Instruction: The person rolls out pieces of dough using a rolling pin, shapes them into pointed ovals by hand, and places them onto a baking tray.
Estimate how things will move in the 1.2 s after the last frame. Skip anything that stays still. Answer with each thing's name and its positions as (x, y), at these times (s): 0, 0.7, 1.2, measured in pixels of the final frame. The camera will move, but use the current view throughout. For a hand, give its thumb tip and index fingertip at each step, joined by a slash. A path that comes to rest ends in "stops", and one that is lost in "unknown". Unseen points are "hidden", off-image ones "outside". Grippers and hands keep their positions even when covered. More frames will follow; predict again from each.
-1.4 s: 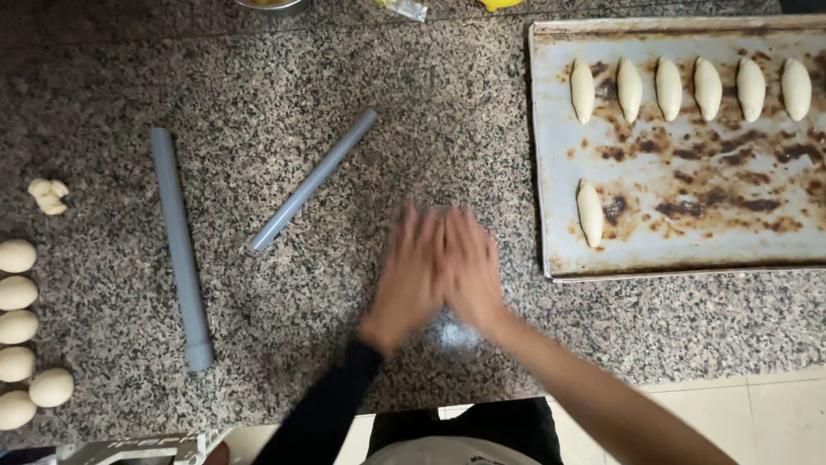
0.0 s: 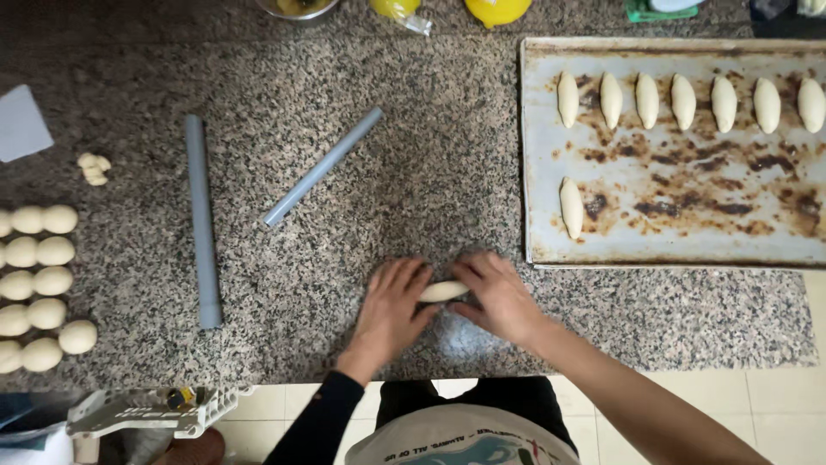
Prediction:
pointed oval dough piece: (443, 292) (601, 260) (610, 211)
left hand: (433, 310)/(425, 268) (604, 278)/(591, 246) (628, 222)/(604, 207)
right hand: (455, 310)/(454, 268) (623, 269)/(601, 245) (608, 212)/(596, 202)

